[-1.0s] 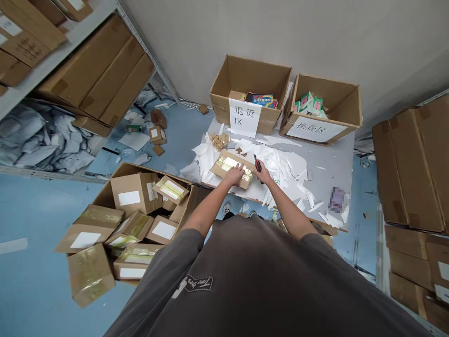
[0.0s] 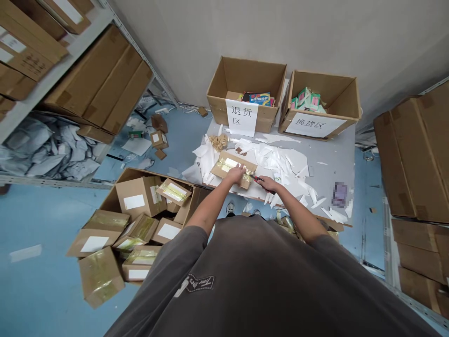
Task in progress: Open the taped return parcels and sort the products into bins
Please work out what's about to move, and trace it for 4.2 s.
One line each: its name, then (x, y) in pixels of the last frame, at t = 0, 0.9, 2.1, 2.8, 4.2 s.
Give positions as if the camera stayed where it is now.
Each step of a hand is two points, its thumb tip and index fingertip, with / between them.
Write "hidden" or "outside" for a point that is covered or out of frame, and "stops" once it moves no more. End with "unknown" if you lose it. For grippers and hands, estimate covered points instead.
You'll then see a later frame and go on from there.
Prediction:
red and black utility knife: (259, 181) (260, 179) (260, 191) (261, 192) (257, 197)
right hand: (256, 180)/(257, 182) (259, 181)/(259, 182) (251, 183)/(257, 189) (249, 185)/(256, 191) (247, 192)/(254, 200)

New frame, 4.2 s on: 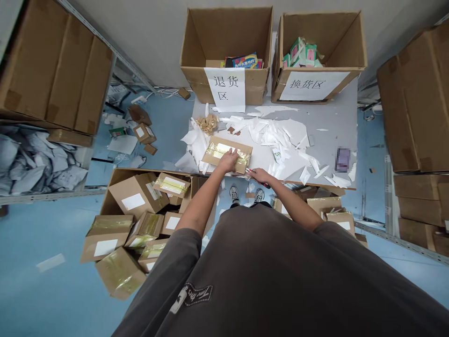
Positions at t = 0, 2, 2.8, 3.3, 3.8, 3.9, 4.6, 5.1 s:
small taped cardboard parcel: (227, 154) (229, 159) (232, 157) (235, 155) stops
red and black utility knife: (257, 177) hidden (251, 158) (259, 140) (268, 151) (269, 156) (270, 165) (276, 164)
left hand: (233, 176)/(239, 160) (237, 160)/(237, 146) (223, 168)/(230, 159) (244, 173)/(246, 158) (247, 170)/(248, 155) (247, 170)/(248, 154) (246, 171)/(247, 155) (249, 158)/(246, 140)

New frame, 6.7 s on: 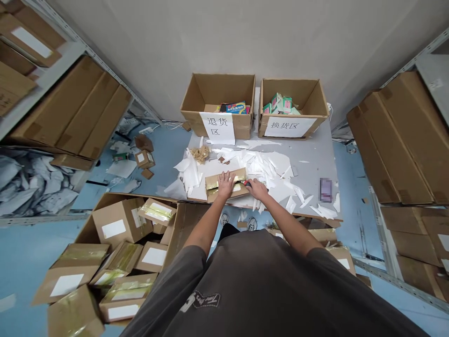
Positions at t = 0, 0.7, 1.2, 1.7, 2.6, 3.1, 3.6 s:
small taped cardboard parcel: (227, 184) (226, 185) (228, 185) (215, 180) (214, 179) (207, 182) (210, 180)
red and black utility knife: (247, 184) (274, 190) stops
left hand: (234, 182)/(234, 174) (233, 183)/(232, 175) (232, 183)/(232, 173) (211, 192)/(205, 184) (209, 194)/(210, 187) (207, 198)/(205, 198) (211, 208)/(209, 194)
right hand: (247, 187)/(248, 183) (275, 183)/(273, 188) (243, 190)/(250, 184) (219, 166)/(228, 161) (230, 181)/(234, 174) (228, 187)/(231, 188) (212, 188)/(208, 185)

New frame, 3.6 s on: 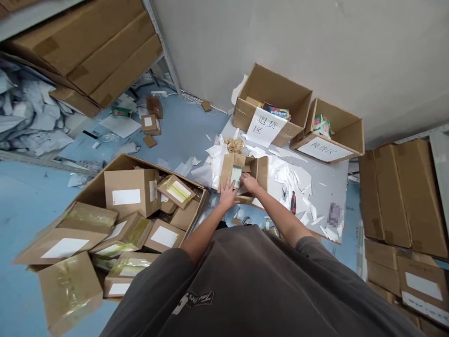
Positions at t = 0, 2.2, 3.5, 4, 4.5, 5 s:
small taped cardboard parcel: (243, 176) (236, 171) stops
green and pink product box: (236, 176) (277, 172) (276, 192) (284, 193) stops
white bottle with light blue lid: hidden hidden (271, 191) (278, 190) stops
left hand: (239, 202)/(239, 189) (226, 195)/(226, 192) (269, 190)/(275, 181) (275, 196)/(281, 185) (276, 199)/(280, 187) (278, 199)/(281, 186)
right hand: (243, 184)/(239, 180) (268, 183)/(284, 167) (272, 197)/(272, 188) (281, 193)/(281, 181) (290, 192)/(290, 191) (282, 197)/(277, 190)

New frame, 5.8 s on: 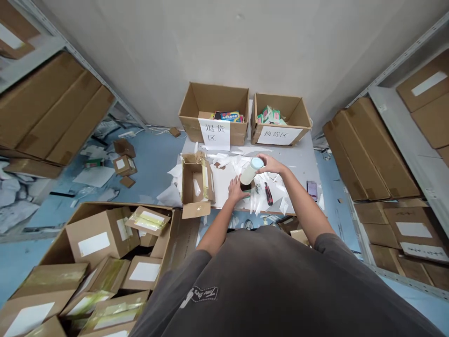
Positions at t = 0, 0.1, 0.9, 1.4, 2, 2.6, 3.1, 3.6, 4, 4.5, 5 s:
green and pink product box: (245, 186) (245, 186) (246, 187) (246, 187) (246, 187) (246, 187) (246, 187) (242, 176) (242, 177) (243, 184) (242, 186)
white bottle with light blue lid: (250, 171) (253, 165) (250, 152) (251, 151) (252, 150) (249, 152) (250, 160) (262, 162) (262, 157) (252, 171) (248, 176)
left hand: (251, 193)/(242, 176) (252, 186)/(240, 165) (255, 175)/(242, 148) (257, 174)/(242, 147) (258, 173)/(242, 145) (256, 174)/(239, 148) (254, 179)/(242, 154) (240, 174)/(237, 164) (239, 174)/(241, 172) (240, 187)/(245, 187) (238, 192)/(242, 185)
right hand: (256, 174)/(254, 163) (256, 165)/(258, 153) (250, 167)/(255, 138) (250, 165)/(259, 136) (250, 167)/(255, 137) (246, 166)/(256, 138) (250, 162)/(257, 139) (262, 162)/(268, 150) (262, 157)/(269, 148) (249, 173)/(256, 164) (246, 181)/(249, 168)

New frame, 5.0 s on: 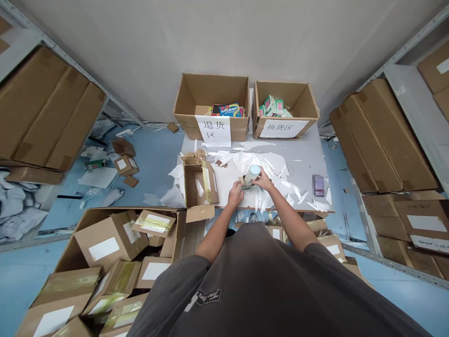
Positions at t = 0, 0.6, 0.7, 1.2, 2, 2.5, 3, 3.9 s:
green and pink product box: (246, 184) (249, 183) (249, 183) (248, 180) (247, 178) (247, 179) (247, 176) (278, 87)
left hand: (242, 191)/(245, 184) (249, 185)/(251, 175) (250, 186)/(251, 177) (244, 176)/(243, 173) (250, 185)/(246, 171) (248, 188)/(242, 171) (249, 180)/(246, 168) (279, 89)/(274, 67)
right hand: (250, 181)/(252, 167) (254, 186)/(251, 174) (254, 186)/(251, 174) (254, 184)/(253, 173) (250, 179)/(250, 176) (251, 190)/(250, 172) unknown

